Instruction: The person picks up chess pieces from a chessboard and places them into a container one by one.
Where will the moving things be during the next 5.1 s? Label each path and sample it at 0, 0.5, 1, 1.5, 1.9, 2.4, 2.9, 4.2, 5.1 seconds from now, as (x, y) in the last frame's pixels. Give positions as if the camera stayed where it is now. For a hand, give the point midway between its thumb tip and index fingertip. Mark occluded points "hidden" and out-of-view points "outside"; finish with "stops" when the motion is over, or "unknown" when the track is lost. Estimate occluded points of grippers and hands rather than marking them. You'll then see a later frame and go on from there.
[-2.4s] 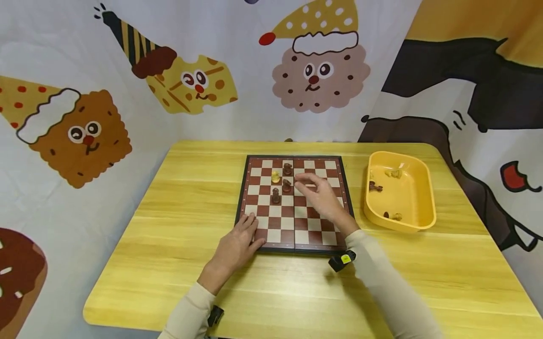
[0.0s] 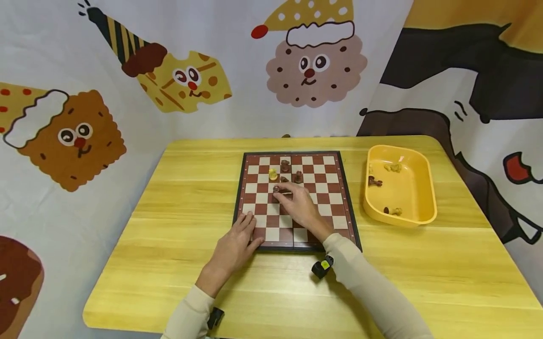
tall dark brown chess piece: (276, 193) (288, 200) (314, 202) (349, 188) (370, 188) (379, 187) (373, 192) stops
right hand: (276, 190) (289, 196) (316, 199) (351, 189) (374, 189) (384, 185) (393, 180) (334, 173) (300, 176)

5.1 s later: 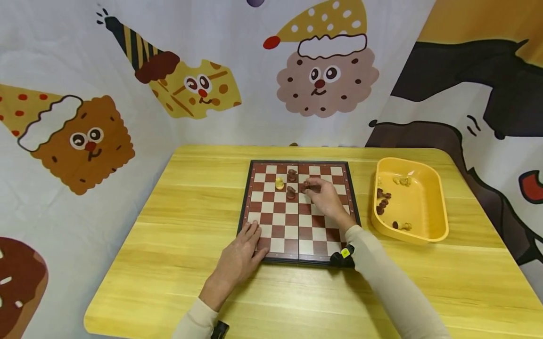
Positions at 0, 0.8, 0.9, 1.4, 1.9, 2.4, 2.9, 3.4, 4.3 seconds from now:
dark brown chess pawn: (305, 187) (305, 188) (305, 188) (308, 187) (315, 186) (328, 188) (346, 191) (377, 189) (382, 201)
right hand: (307, 186) (304, 185) (304, 186) (308, 186) (315, 185) (328, 187) (350, 188) (382, 186) (406, 186)

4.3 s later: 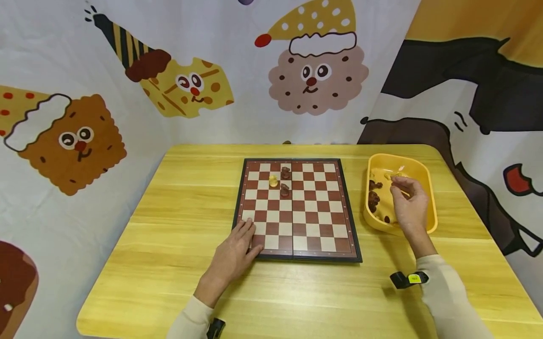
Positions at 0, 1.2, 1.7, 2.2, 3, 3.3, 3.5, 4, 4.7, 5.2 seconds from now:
dark brown chess knight: (284, 189) (284, 189) (284, 189) (284, 189) (284, 189) (284, 190) (284, 190) (284, 190) (293, 190) (304, 190)
right hand: (396, 181) (347, 189) (323, 190) (310, 185) (285, 188) (283, 187) (283, 187) (283, 188) (292, 188) (303, 188)

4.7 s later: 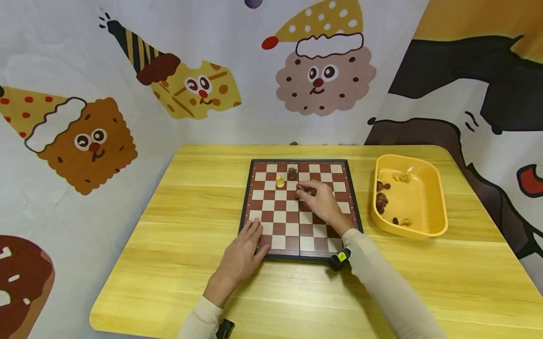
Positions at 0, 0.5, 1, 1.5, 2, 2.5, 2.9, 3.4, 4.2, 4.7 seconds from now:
dark brown chess knight: (300, 190) (310, 191) (323, 192) (340, 192) (354, 191) (377, 189) (393, 186) (392, 192) hidden hidden
right hand: (298, 188) (309, 188) (322, 192) (339, 192) (355, 190) (380, 186) (395, 183) (399, 176) (364, 179) (348, 173)

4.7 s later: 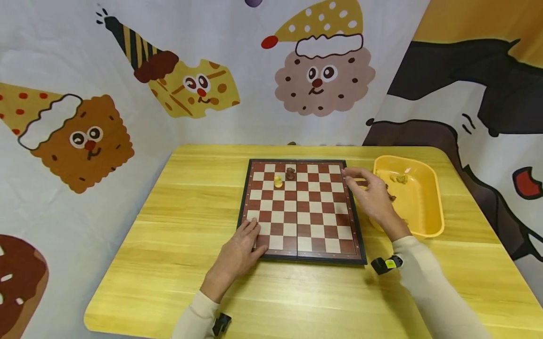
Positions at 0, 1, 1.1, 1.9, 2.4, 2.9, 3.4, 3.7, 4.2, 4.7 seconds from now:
dark brown chess knight: (290, 173) (290, 173) (290, 173) (289, 173) (295, 169) (300, 172) (308, 172) (315, 172) (328, 175) (350, 179)
right hand: (347, 174) (309, 165) (304, 165) (290, 171) (296, 166) (301, 168) (309, 168) (315, 168) (331, 171) (351, 177)

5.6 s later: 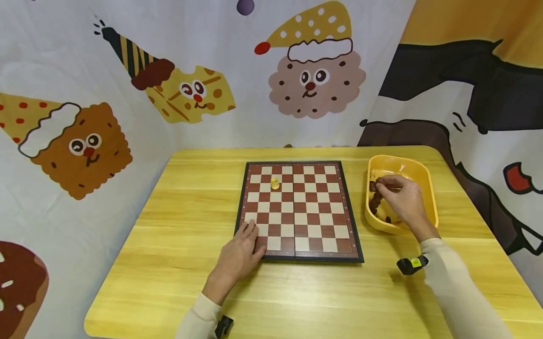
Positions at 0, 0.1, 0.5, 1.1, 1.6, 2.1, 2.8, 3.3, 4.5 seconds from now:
dark brown chess knight: (378, 185) (379, 185) (385, 204) hidden hidden hidden hidden hidden hidden
pale yellow chess piece: (275, 185) (275, 185) (275, 185) (275, 185) (275, 185) (275, 185) (275, 185) (275, 184) (289, 175)
right hand: (381, 183) (383, 183) (385, 179) (364, 176) (339, 173) (308, 178) (273, 180) (273, 184) (289, 172)

